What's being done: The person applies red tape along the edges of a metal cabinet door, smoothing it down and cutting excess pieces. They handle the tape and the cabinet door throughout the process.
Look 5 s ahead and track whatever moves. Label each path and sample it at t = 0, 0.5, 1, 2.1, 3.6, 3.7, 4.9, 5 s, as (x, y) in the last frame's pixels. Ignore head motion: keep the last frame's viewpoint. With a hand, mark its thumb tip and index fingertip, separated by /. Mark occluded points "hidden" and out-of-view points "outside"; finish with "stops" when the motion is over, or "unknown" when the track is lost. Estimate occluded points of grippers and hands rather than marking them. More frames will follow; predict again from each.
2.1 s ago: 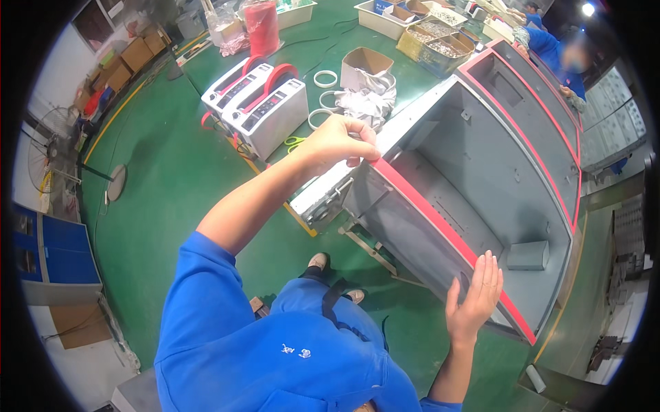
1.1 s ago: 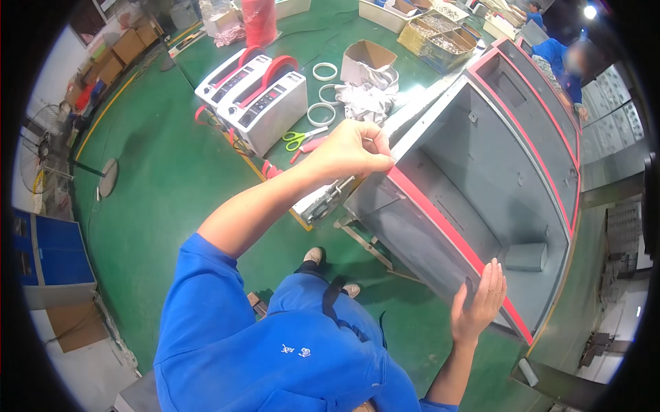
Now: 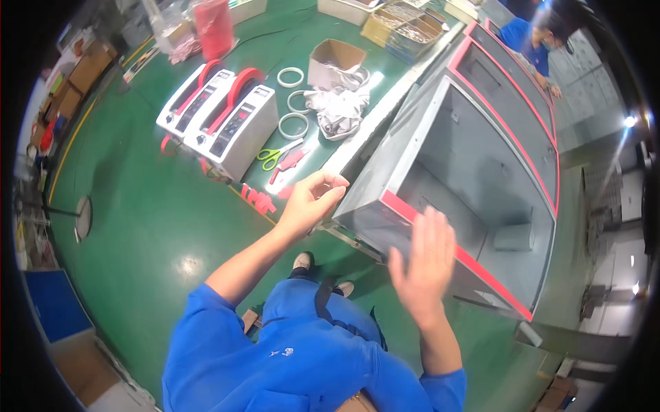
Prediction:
gray metal cabinet: (454, 191) (454, 191) (470, 219) (461, 227) stops
red tape strip: (464, 257) (480, 272) (469, 283) (468, 296) (474, 308) (479, 311) (464, 304) (462, 303)
left hand: (342, 190)/(345, 186) (377, 197)/(387, 175) (406, 178)/(388, 170) (399, 194)/(424, 174) (369, 270)/(395, 281) (371, 276)/(398, 283) (392, 275)/(382, 269) (379, 271)/(368, 266)
right hand: (401, 249)/(422, 216) (439, 272)/(463, 253) (530, 318)/(537, 307) (328, 263)/(341, 256) (401, 289)/(407, 288) (401, 288)/(406, 287) (448, 315)/(479, 298) (447, 316)/(478, 298)

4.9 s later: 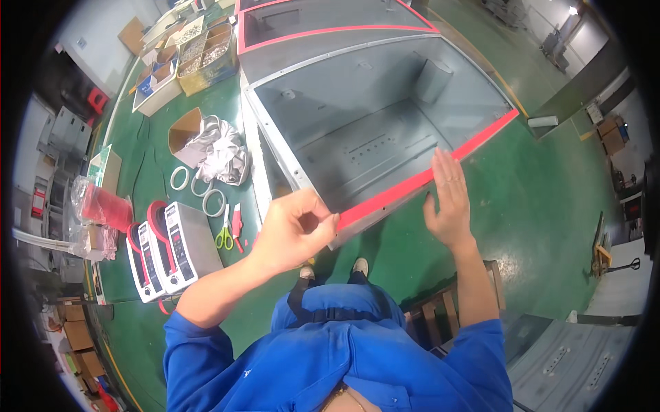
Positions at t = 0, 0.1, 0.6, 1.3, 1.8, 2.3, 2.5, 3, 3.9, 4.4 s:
left hand: (338, 225)/(327, 230) (334, 231)/(324, 237) (336, 230)/(325, 236) (334, 236)/(327, 233) (335, 236)/(329, 232) (337, 234)/(328, 231) (335, 235)/(327, 232) (336, 233)/(326, 231) (337, 234)/(327, 232) (332, 237)/(321, 237)

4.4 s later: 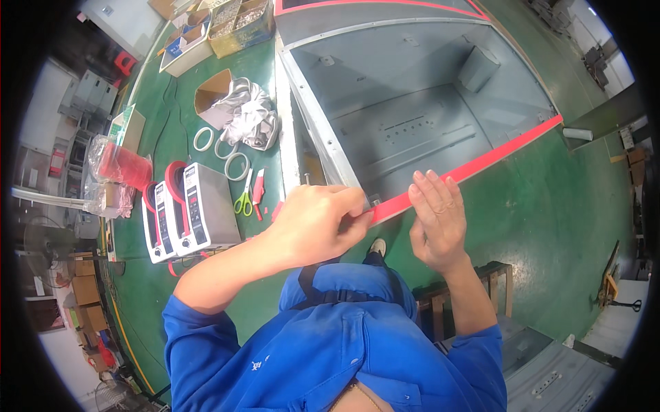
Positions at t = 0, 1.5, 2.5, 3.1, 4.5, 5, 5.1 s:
left hand: (360, 219)/(348, 217) (337, 215)/(359, 205) (336, 205)/(357, 193) (353, 213)/(366, 206) (353, 213)/(366, 211) (349, 214)/(363, 213) (348, 215)/(360, 211)
right hand: (426, 215)/(415, 186) (427, 215)/(413, 187) (393, 212)/(390, 196) (399, 210)/(389, 195) unknown

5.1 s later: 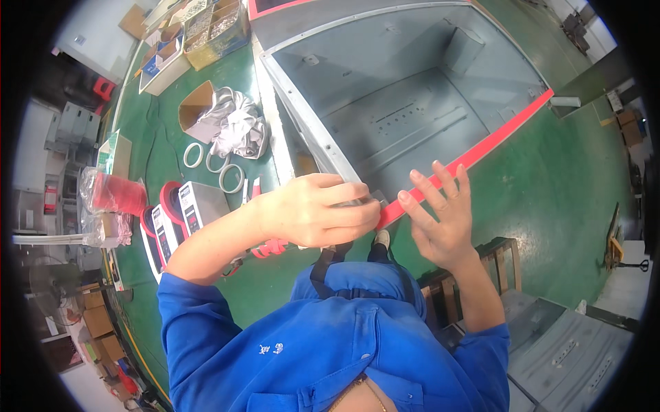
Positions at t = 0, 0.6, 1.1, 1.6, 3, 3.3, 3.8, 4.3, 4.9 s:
gray metal cabinet: (398, 98) (398, 98) (398, 98) (398, 98) (398, 98) (422, 101) (412, 101) (400, 113) (412, 120)
red tape strip: (469, 157) (467, 159) (466, 158) (470, 158) (478, 153) (474, 156) (489, 162) stops
left hand: (356, 219)/(368, 214) (342, 208)/(361, 203) (351, 212)/(367, 202) (354, 216)/(369, 204) (372, 231)/(387, 214) (358, 215)/(369, 185) (336, 211)/(343, 180) (309, 162)/(353, 128) (349, 215)/(347, 180)
right hand: (421, 213)/(402, 195) (415, 225)/(406, 198) (400, 222)/(391, 204) (396, 218)/(396, 212) (433, 198)/(430, 175) (533, 133)/(536, 104) (529, 104)/(539, 99) (369, 245)/(362, 242) (366, 242)/(378, 228)

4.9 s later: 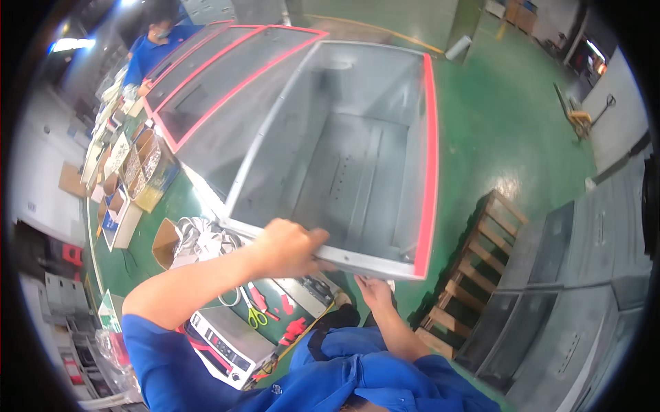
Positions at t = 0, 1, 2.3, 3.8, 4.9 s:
gray metal cabinet: (340, 165) (428, 137) (332, 157) (308, 150) (308, 150)
red tape strip: hidden hidden hidden (263, 370) (358, 338)
left hand: (331, 269)/(314, 245) (439, 188)/(426, 165) (398, 192)/(378, 154) (281, 367)/(275, 369) (365, 342)/(355, 342)
right hand: (368, 281)/(371, 265) (471, 205)/(471, 196) (455, 138)/(449, 134) (412, 245)/(413, 241) (361, 328)/(360, 324)

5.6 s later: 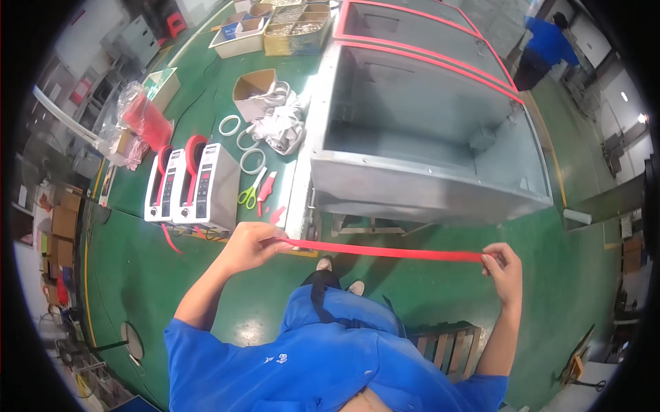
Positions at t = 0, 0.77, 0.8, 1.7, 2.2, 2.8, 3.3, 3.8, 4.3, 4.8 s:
red tape strip: (382, 252) (400, 217) (405, 216) (439, 178) (432, 178) (430, 178) (419, 198) (430, 182) (426, 184) (424, 185)
left hand: (289, 247)/(285, 239) (269, 189)/(264, 182) (269, 186)/(264, 180) (270, 142)/(274, 139) (263, 136)/(265, 136) (263, 134)/(265, 135) (256, 138)/(257, 139) (265, 139)/(266, 141) stops
right hand: (484, 256)/(486, 252) (518, 238)/(519, 241) (523, 237)/(524, 239) (556, 201)/(553, 201) (553, 198)/(551, 198) (551, 199)/(549, 201) (542, 224)/(545, 223) (551, 203)/(551, 203) (547, 202)/(545, 202) (547, 202)/(545, 201)

